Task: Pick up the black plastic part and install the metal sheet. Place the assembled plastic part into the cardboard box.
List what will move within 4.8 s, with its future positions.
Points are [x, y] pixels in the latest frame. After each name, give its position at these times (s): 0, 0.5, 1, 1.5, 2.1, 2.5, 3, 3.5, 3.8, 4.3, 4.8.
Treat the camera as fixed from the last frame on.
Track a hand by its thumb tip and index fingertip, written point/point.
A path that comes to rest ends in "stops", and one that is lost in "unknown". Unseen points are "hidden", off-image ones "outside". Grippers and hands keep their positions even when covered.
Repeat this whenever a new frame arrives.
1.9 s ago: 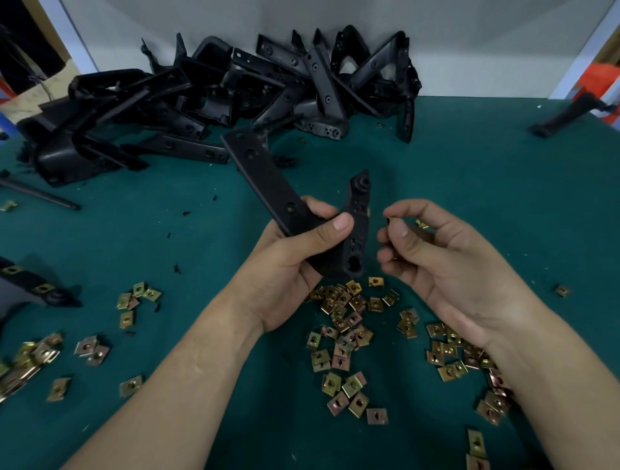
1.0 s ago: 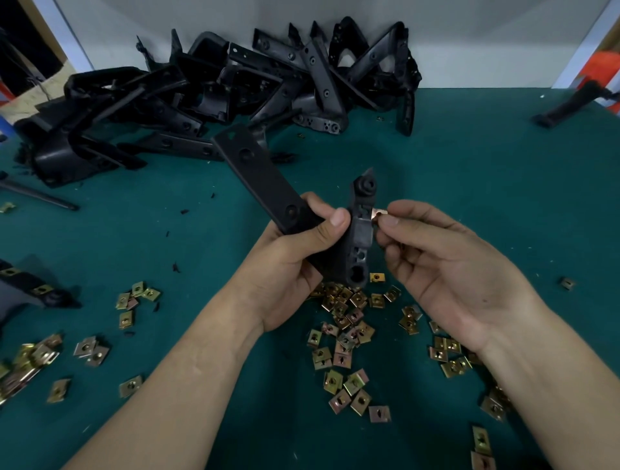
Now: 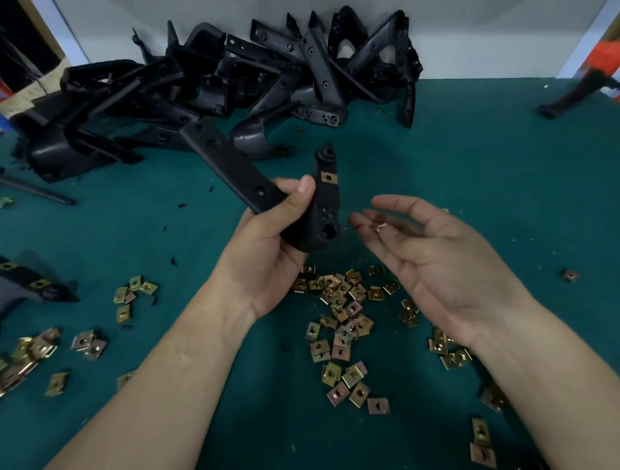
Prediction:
black plastic bracket: [271, 201] [281, 204] [285, 206] [278, 206] [277, 205] [283, 210] [286, 211] [280, 210] [307, 214] outside hidden
brass metal clip: [329, 178] [338, 178] [344, 184] [336, 179] [334, 177] [342, 182] [346, 187] [339, 183] [374, 182] outside hidden
brass metal clip: [381, 228] [358, 219] [360, 222] [359, 222] [358, 229] [364, 221] [360, 229] [346, 224] [380, 228] outside hidden
left hand: [308, 188]/[305, 191] [321, 199]/[315, 197] [336, 209]/[310, 202] [323, 205]/[297, 208] [319, 204]/[292, 209] [330, 211]/[298, 214] [339, 211]/[300, 216] [329, 208]/[296, 212] [356, 211]/[346, 199] outside/[512, 138] outside
right hand: [379, 235]/[367, 205] [370, 234]/[357, 213] [375, 210]/[357, 225] [372, 206]/[356, 231] [366, 213]/[359, 243] [374, 207]/[364, 238] [365, 214]/[372, 246] [347, 231]/[340, 240] [386, 216]/[373, 198] outside unknown

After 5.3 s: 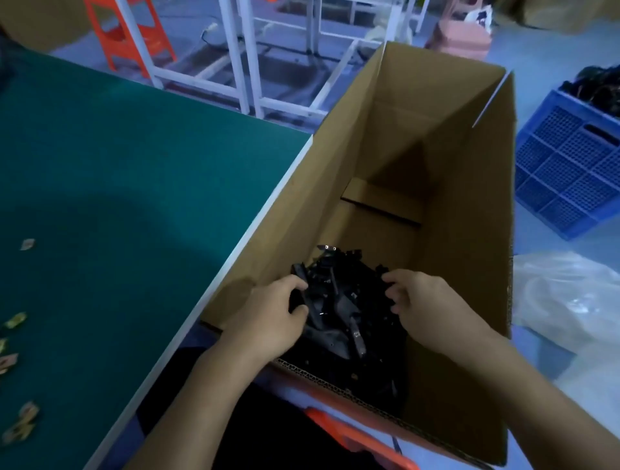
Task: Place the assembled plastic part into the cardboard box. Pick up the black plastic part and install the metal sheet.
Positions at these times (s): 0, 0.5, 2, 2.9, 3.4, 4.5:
left hand: [308, 302]/[312, 284] outside outside outside outside outside
right hand: [404, 295]/[382, 271] outside outside outside outside outside

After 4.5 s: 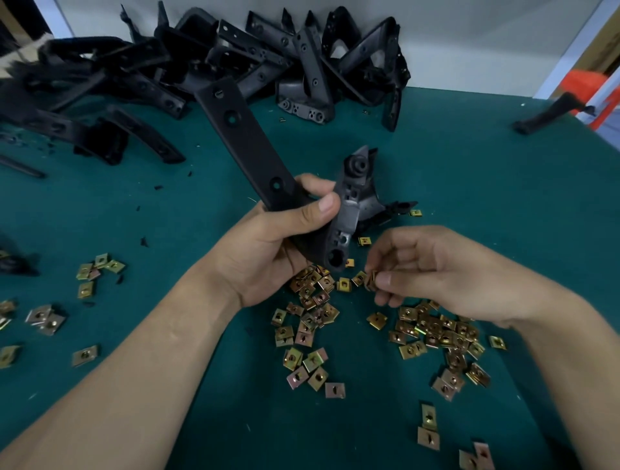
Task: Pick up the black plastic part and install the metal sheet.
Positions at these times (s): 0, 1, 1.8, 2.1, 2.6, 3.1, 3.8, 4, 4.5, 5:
black plastic bracket: [284, 194] [290, 196] [294, 204] [303, 212] [279, 194] [281, 193] [286, 198] [288, 198] [288, 198] [298, 208]
brass metal clip: [371, 281] [376, 222] [378, 206] [368, 225] [341, 180] [341, 169] [352, 180] [350, 180] [346, 173] [358, 192]
brass metal clip: hidden hidden hidden hidden [378, 214] [362, 219] [365, 220] [362, 225] [363, 222] [356, 240]
left hand: [335, 205]/[331, 191] [355, 223]/[336, 202] [356, 231]/[333, 214] [351, 239]/[358, 205] [324, 192]/[319, 189] [332, 210]/[324, 176] [344, 225]/[330, 190] [341, 223]/[329, 189] [340, 223]/[326, 192] [345, 239]/[329, 202]
right hand: [378, 281]/[369, 275] [380, 230]/[371, 209] [390, 219]/[384, 202] [379, 242]/[375, 214] [382, 229]/[375, 212] [374, 222]/[354, 220] [375, 214]/[359, 231] [372, 221]/[358, 241] [382, 219]/[354, 225] [373, 241]/[348, 250]

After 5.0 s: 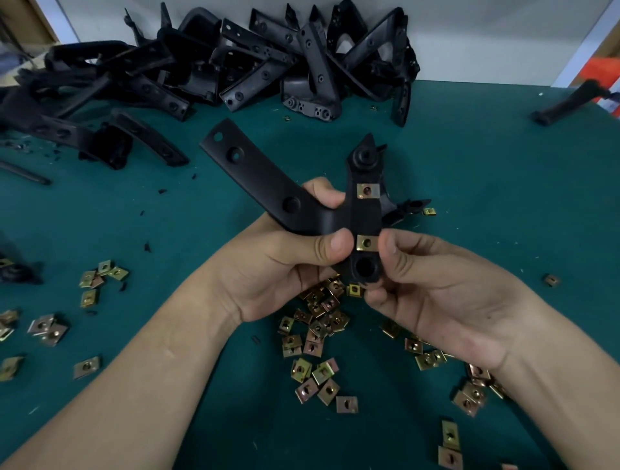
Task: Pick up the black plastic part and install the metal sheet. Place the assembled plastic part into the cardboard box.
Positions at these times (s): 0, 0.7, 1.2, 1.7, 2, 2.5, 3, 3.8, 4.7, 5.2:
black plastic bracket: [302, 211] [331, 188] outside hidden outside hidden hidden hidden hidden hidden
black plastic bracket: [389, 202] [389, 202] [389, 202] [389, 202] [389, 202] [389, 202] [376, 162] [299, 174] [256, 181] [252, 179]
brass metal clip: [368, 191] [397, 169] hidden hidden hidden hidden hidden hidden hidden hidden
brass metal clip: [367, 243] [393, 216] hidden hidden hidden hidden hidden hidden hidden hidden
left hand: [355, 243]/[337, 202] [314, 181]/[296, 128] outside outside outside outside [263, 201]/[274, 179] [315, 212]/[324, 197] [298, 191]/[313, 183] [297, 191]/[313, 179]
right hand: [386, 245]/[359, 255] [395, 211]/[388, 172] unknown

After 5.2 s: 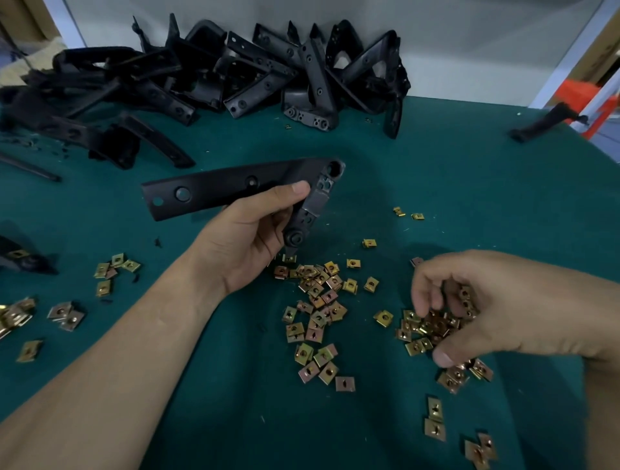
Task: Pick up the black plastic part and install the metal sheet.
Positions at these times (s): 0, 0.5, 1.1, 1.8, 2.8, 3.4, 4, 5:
black plastic bracket: [262, 181] [262, 181] [268, 185] [273, 187] [272, 188] [278, 192] [275, 191] [257, 182]
brass metal clip: hidden [410, 344] [371, 230] [363, 220] [351, 228] [349, 224] [351, 212] [322, 182]
left hand: [303, 193]/[316, 183] [305, 192]/[317, 183] [309, 199]/[323, 185] [311, 202]/[324, 194] [314, 204]/[326, 195] [313, 209]/[335, 202] [311, 203]/[333, 195] [294, 193]/[316, 188]
right hand: [432, 378]/[406, 314] [394, 349]/[388, 332] [370, 238]/[357, 226] [374, 226]/[360, 205] [365, 234]/[345, 215] [363, 222]/[355, 210] [367, 219]/[359, 207] [347, 236]/[342, 211]

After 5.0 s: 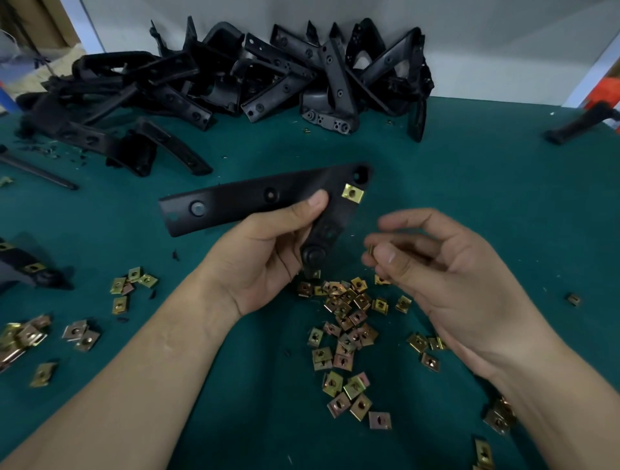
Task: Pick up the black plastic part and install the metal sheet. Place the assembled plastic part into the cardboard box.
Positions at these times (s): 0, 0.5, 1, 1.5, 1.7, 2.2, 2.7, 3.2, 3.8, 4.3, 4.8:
black plastic bracket: [281, 193] [289, 196] [305, 203] [313, 205] [358, 175] [545, 229] hidden outside hidden hidden hidden
brass metal clip: [353, 194] [363, 202] [380, 215] [392, 217] [436, 183] outside hidden outside hidden hidden hidden
brass metal clip: [371, 252] [366, 249] [356, 256] [365, 252] [402, 218] outside hidden outside hidden hidden hidden
left hand: [323, 206]/[344, 199] [330, 208]/[350, 202] [342, 221]/[362, 206] [359, 225]/[371, 207] [297, 181]/[301, 166] [444, 242]/[460, 209] unknown
right hand: [385, 256]/[376, 227] [379, 262]/[365, 233] [370, 265]/[364, 236] [370, 258]/[365, 223] [402, 223]/[400, 196] outside unknown

